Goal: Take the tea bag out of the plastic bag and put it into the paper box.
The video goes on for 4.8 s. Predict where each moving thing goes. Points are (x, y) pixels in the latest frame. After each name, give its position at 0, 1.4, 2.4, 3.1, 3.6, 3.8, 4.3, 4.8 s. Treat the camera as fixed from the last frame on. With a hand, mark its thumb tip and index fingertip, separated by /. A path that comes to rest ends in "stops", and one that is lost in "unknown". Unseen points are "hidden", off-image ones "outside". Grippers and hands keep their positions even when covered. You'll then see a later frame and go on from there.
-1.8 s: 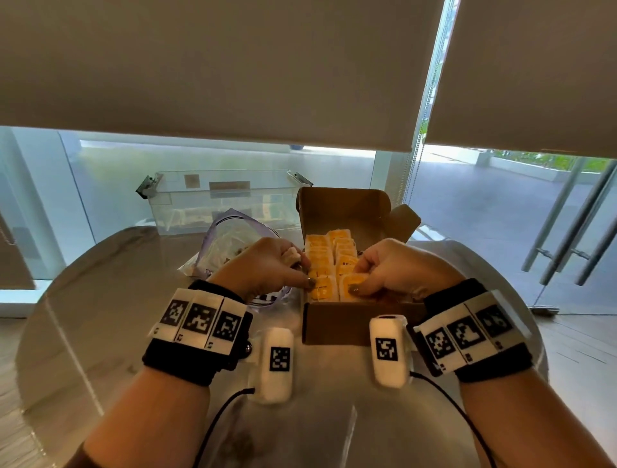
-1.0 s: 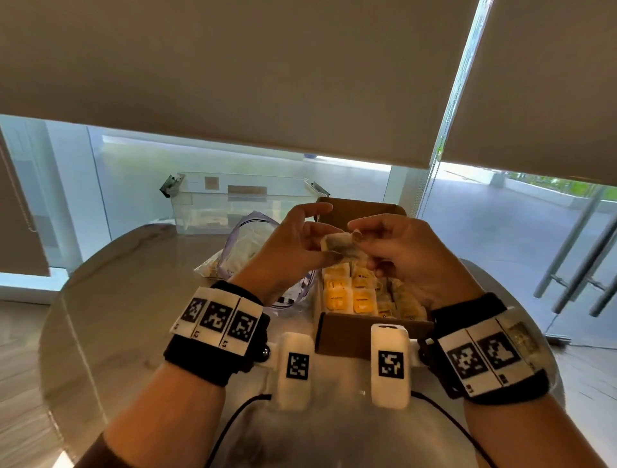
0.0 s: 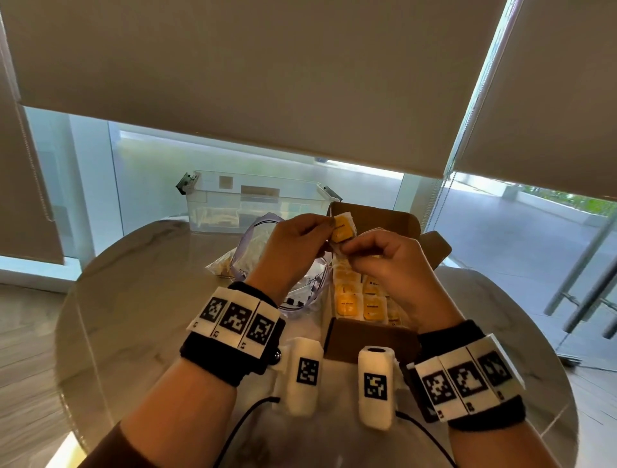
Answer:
clear plastic zip bag with purple rim: (258, 253) (258, 253) (258, 253) (278, 266) (267, 256) (264, 250) (261, 247) (255, 261)
tea bag with yellow tag: (342, 230) (401, 240) (389, 263) hidden hidden hidden hidden hidden
left hand: (333, 219)/(342, 222) (343, 294)/(342, 264) (342, 295)/(341, 267) (248, 249)/(267, 250) (228, 255)/(246, 234) (228, 249)/(244, 230) (232, 257)/(248, 243) (242, 296)/(244, 243)
right hand: (345, 256)/(340, 244) (400, 229)/(400, 226) (395, 279)/(385, 253) (302, 232)/(297, 229) (290, 252)/(282, 249) (288, 242)/(274, 240) (290, 265)/(277, 229) (248, 232)/(242, 213)

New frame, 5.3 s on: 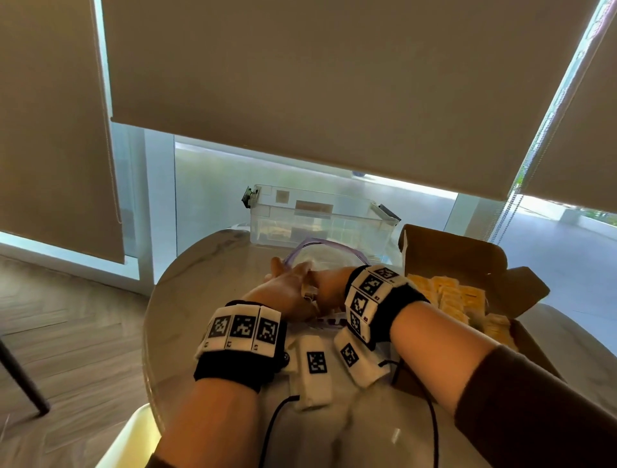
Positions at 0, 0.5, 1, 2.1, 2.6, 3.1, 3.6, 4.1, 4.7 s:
clear plastic zip bag with purple rim: (323, 262) (318, 274) (333, 292) (394, 289) stops
bunch of yellow-tagged tea bags: hidden (308, 285) (359, 262) (390, 257) (369, 253) (388, 289) (402, 300) hidden hidden
tea bag with yellow tag: hidden hidden hidden (396, 271) (415, 282) (437, 286) (441, 281) (514, 292) (504, 305)
left hand: (316, 312)/(312, 265) (311, 321)/(312, 262) (307, 278)/(328, 244) (384, 232)/(389, 227) (370, 226)/(374, 226) (411, 252)/(418, 264) (422, 265)/(420, 280) (414, 307)/(405, 299) (415, 318)/(404, 309)
right hand: (312, 301)/(300, 279) (319, 302)/(308, 288) (358, 268)/(357, 236) (389, 269)/(395, 270) (412, 277)/(409, 269) (434, 272)/(428, 246) (430, 275)/(429, 270) (506, 286)/(508, 281) (501, 297)/(498, 294)

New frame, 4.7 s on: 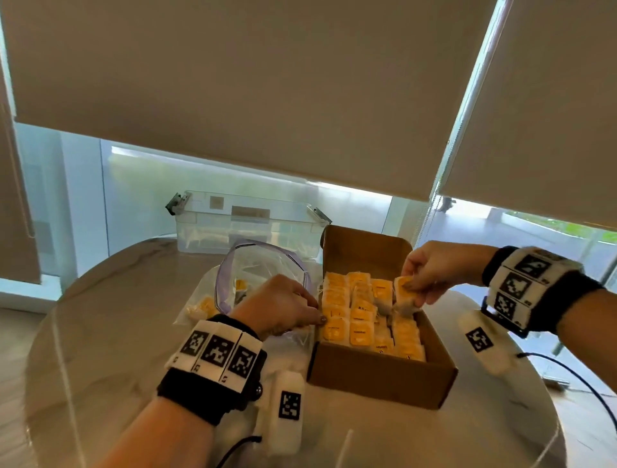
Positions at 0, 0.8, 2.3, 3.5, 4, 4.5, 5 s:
bunch of yellow-tagged tea bags: hidden hidden (289, 271) (296, 334) (300, 335) (297, 305) (294, 272)
tea bag with yellow tag: (405, 293) (384, 299) hidden (382, 303) hidden hidden hidden
tea bag with yellow tag: hidden hidden (341, 253) (401, 309) (386, 310) (383, 306) hidden
left hand: (328, 313)/(321, 306) (329, 312)/(323, 303) (291, 238)/(296, 248) (331, 316)/(322, 298) (330, 316)/(324, 297) (328, 304)/(326, 289) (304, 242)/(312, 223)
right hand: (404, 286)/(402, 284) (389, 297)/(380, 289) (341, 249)/(344, 225) (401, 299)/(399, 298) (395, 310)/(382, 295) (396, 297)/(381, 298) (327, 259)/(319, 257)

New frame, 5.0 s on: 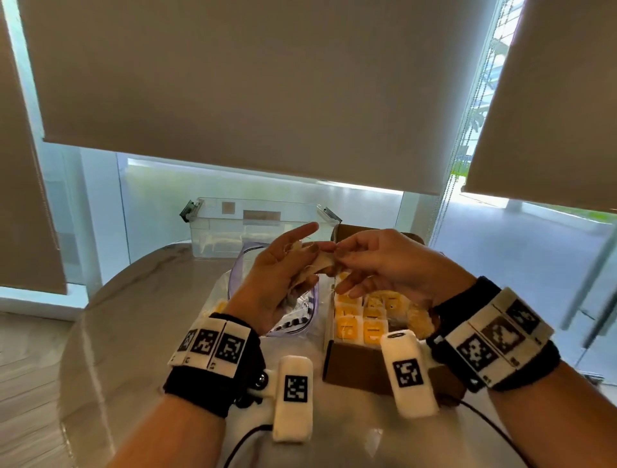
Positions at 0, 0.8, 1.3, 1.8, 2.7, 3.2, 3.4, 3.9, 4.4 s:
bunch of yellow-tagged tea bags: (304, 273) (301, 288) (286, 285) hidden hidden (308, 262) (310, 265) hidden hidden
tea bag with yellow tag: (325, 261) (347, 250) (378, 240) (370, 229) (350, 264) (342, 275) (355, 276) (417, 308) (395, 303)
left hand: (312, 243)/(319, 224) (320, 252)/(329, 239) (296, 239)/(300, 228) (347, 293)/(348, 282) (330, 254)/(332, 254) (336, 259)/(334, 256) (339, 262)/(337, 262) (344, 315)/(334, 312) (346, 317)/(337, 310)
right hand: (335, 259)/(327, 257) (356, 260)/(348, 253) (379, 250)/(385, 231) (377, 242)/(364, 226) (352, 257)/(351, 246) (349, 260)/(338, 259) (360, 268)/(355, 261) (418, 301)/(416, 297) (399, 313)/(391, 306)

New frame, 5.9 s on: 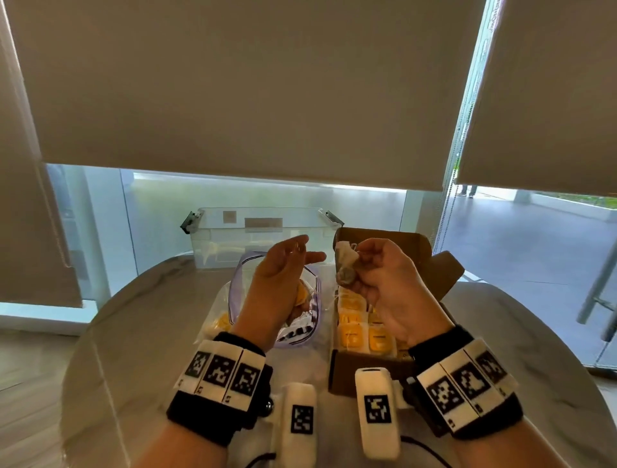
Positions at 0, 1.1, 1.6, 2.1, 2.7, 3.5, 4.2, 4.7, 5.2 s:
tea bag with yellow tag: (346, 262) (404, 271) (410, 323) (403, 322) hidden hidden hidden hidden hidden
tea bag with yellow tag: (301, 293) hidden hidden hidden (310, 296) (338, 276) (412, 331) (406, 325) (406, 325)
left hand: (305, 244)/(312, 238) (334, 274)/(334, 285) (345, 318)/(339, 315) (346, 319)/(339, 311) (313, 258)/(323, 247) (335, 265)/(342, 269) (351, 327)/(334, 292) (313, 268)/(322, 254) (245, 322)/(242, 294)
right hand: (354, 271)/(353, 245) (407, 273)/(405, 268) (416, 323)/(409, 320) (398, 324)/(392, 321) (338, 280)/(335, 281) (340, 271)/(340, 257) (419, 326)/(411, 321) (414, 306)/(412, 292) (289, 264)/(282, 255)

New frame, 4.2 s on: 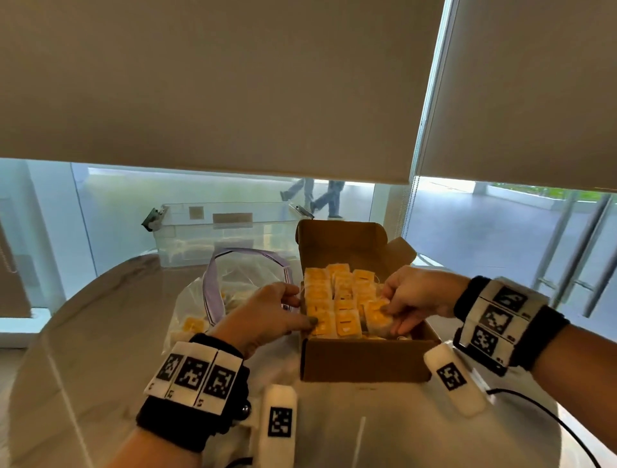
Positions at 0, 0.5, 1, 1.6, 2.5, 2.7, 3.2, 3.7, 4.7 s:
clear plastic zip bag with purple rim: (236, 290) (236, 290) (225, 294) (208, 307) (228, 301) (228, 303) (228, 307) (227, 305) (220, 301)
bunch of yellow-tagged tea bags: hidden hidden (225, 302) (225, 302) (217, 301) (217, 305) (218, 312) (218, 316) (209, 307)
left hand: (320, 316)/(303, 284) (281, 261)/(289, 246) (214, 318)/(210, 290) (178, 300)/(184, 308) (197, 312)/(204, 274) (196, 312)/(205, 278) (200, 323)/(206, 285) (202, 318)/(201, 285) (206, 321)/(199, 284)
right hand: (384, 312)/(377, 307) (379, 292)/(377, 280) (256, 257)/(248, 248) (232, 304)/(223, 294) (216, 300)/(206, 286) (208, 316)/(210, 297) (226, 319)/(222, 310) (220, 318)/(215, 310) (194, 327)/(205, 313)

